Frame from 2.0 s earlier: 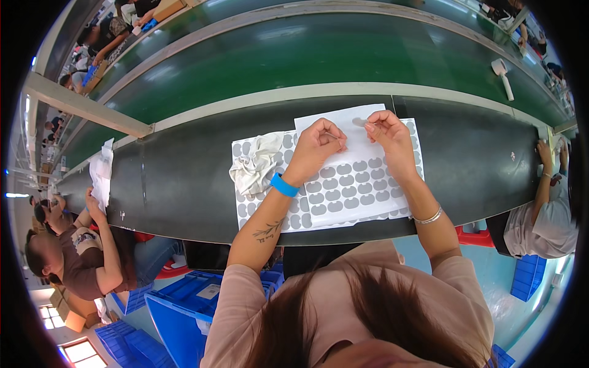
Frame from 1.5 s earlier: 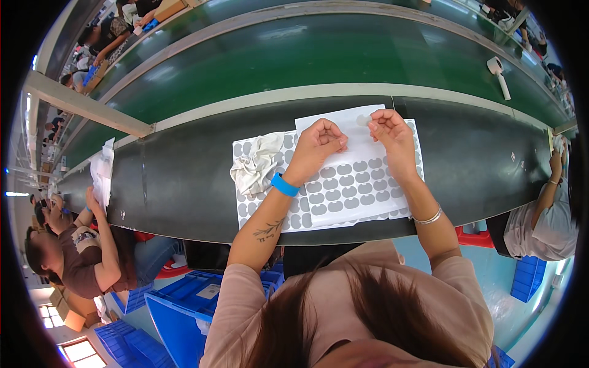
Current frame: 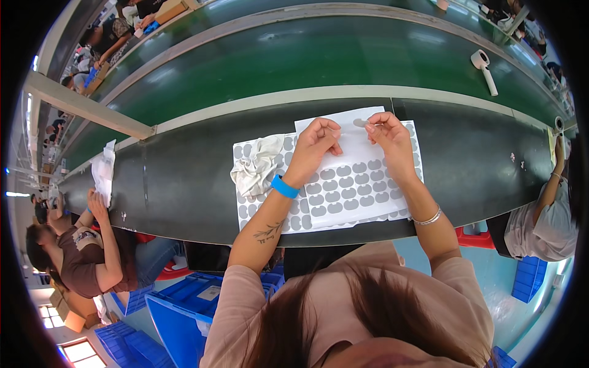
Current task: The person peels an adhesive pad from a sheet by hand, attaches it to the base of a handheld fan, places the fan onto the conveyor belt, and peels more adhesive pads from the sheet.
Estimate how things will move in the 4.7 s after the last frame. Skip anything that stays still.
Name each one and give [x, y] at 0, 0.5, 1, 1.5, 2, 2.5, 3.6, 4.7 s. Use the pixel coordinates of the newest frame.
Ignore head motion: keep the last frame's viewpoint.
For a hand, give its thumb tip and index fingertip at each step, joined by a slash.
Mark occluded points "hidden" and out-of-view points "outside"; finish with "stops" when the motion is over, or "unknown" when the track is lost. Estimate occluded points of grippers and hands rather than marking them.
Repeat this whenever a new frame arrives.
white handheld fan: [485, 70] [485, 70] [485, 70] [485, 70] [485, 70] [485, 70] [442, 32] [321, 200]
left hand: [337, 134]/[338, 131] [338, 140]/[331, 125] [336, 136]/[331, 123] [328, 129]/[323, 115] [333, 135]/[331, 122] [323, 122]/[332, 123] [326, 126]/[334, 129] [323, 216]/[322, 195]
right hand: [367, 126]/[368, 123] [368, 126]/[369, 123] [368, 126]/[370, 123] [369, 125]/[370, 122] [371, 123]/[372, 119] [441, 74]/[453, 62] [451, 58]/[467, 37] [392, 221]/[396, 220]

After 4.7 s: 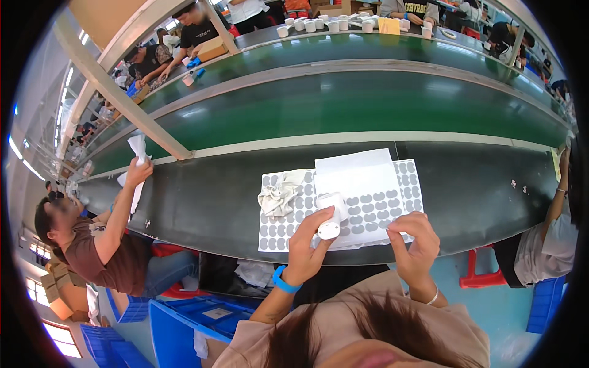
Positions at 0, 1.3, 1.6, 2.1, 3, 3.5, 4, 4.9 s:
white handheld fan: [330, 214] [334, 219] [337, 221] stops
gray oval adhesive pad: hidden [362, 243] [354, 248] stops
left hand: [333, 232]/[332, 213] [340, 251]/[341, 225] [336, 251]/[344, 229] [341, 257]/[348, 230] stops
right hand: [388, 231]/[390, 228] [374, 243]/[379, 234] [364, 249]/[366, 240] [362, 251]/[376, 225] [363, 250]/[379, 228] [363, 249]/[381, 227] stops

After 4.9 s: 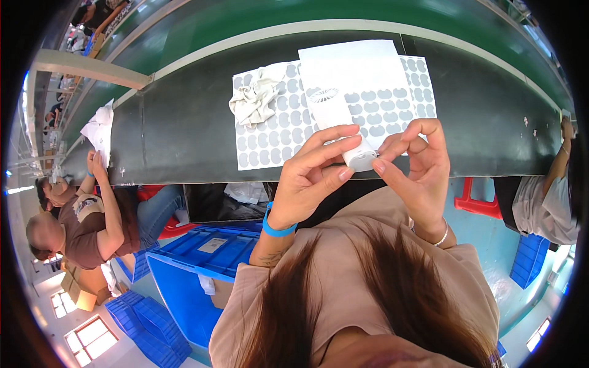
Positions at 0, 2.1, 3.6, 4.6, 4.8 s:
left hand: [348, 172]/[358, 139] [349, 176]/[357, 137] [349, 171]/[357, 142] [352, 169]/[361, 143] [344, 161]/[352, 137]
right hand: [375, 162]/[405, 134] [377, 163]/[408, 134] [376, 163]/[407, 135] [376, 162]/[402, 139] [376, 155]/[391, 136]

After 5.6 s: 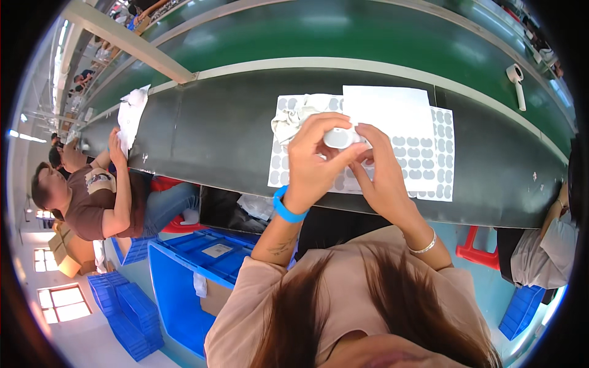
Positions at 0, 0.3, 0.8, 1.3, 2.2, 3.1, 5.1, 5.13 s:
white handheld fan: [339, 136] [330, 135] [330, 147] [326, 110] [342, 80] [316, 19] [258, 33] [258, 33]
white handheld fan: [518, 85] [518, 85] [518, 85] [518, 85] [518, 85] [505, 60] [315, 77] [316, 78]
left hand: [357, 145]/[346, 123] [298, 139]/[299, 129] [304, 169]/[312, 143] [339, 129]/[339, 115] [345, 95]/[343, 89] [305, 36]/[297, 27] [343, 86]/[344, 98] [343, 86]/[344, 98]
right hand: [357, 162]/[361, 133] [390, 162]/[397, 141] [392, 165]/[395, 153] [392, 165]/[391, 157] [493, 91]/[510, 95] [482, 79]/[483, 87] [359, 134]/[362, 127] [359, 135]/[362, 128]

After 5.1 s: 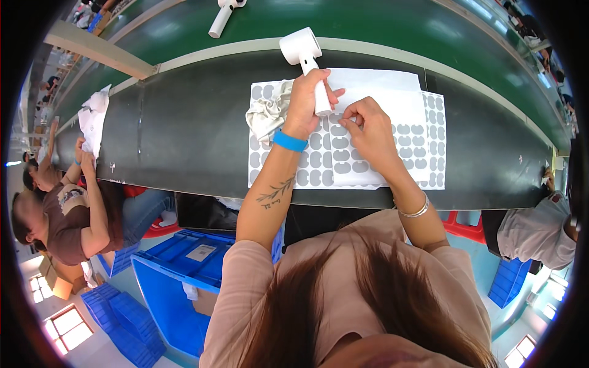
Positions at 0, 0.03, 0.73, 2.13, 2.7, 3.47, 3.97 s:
white handheld fan: [308, 66] [309, 67] [304, 69] [347, 80] [348, 86] [353, 81] [358, 81]
gray oval adhesive pad: [337, 120] [337, 119] [339, 128] [372, 119] [367, 113] [367, 110] hidden
left hand: [326, 69]/[326, 83] [326, 69]/[326, 83] [328, 67]/[331, 79] [339, 80]/[369, 80] stops
right hand: [344, 122]/[347, 114] [343, 123]/[346, 115] [346, 127]/[349, 120] [384, 125]/[387, 114] [381, 119]/[400, 100] [380, 115]/[406, 99] unknown

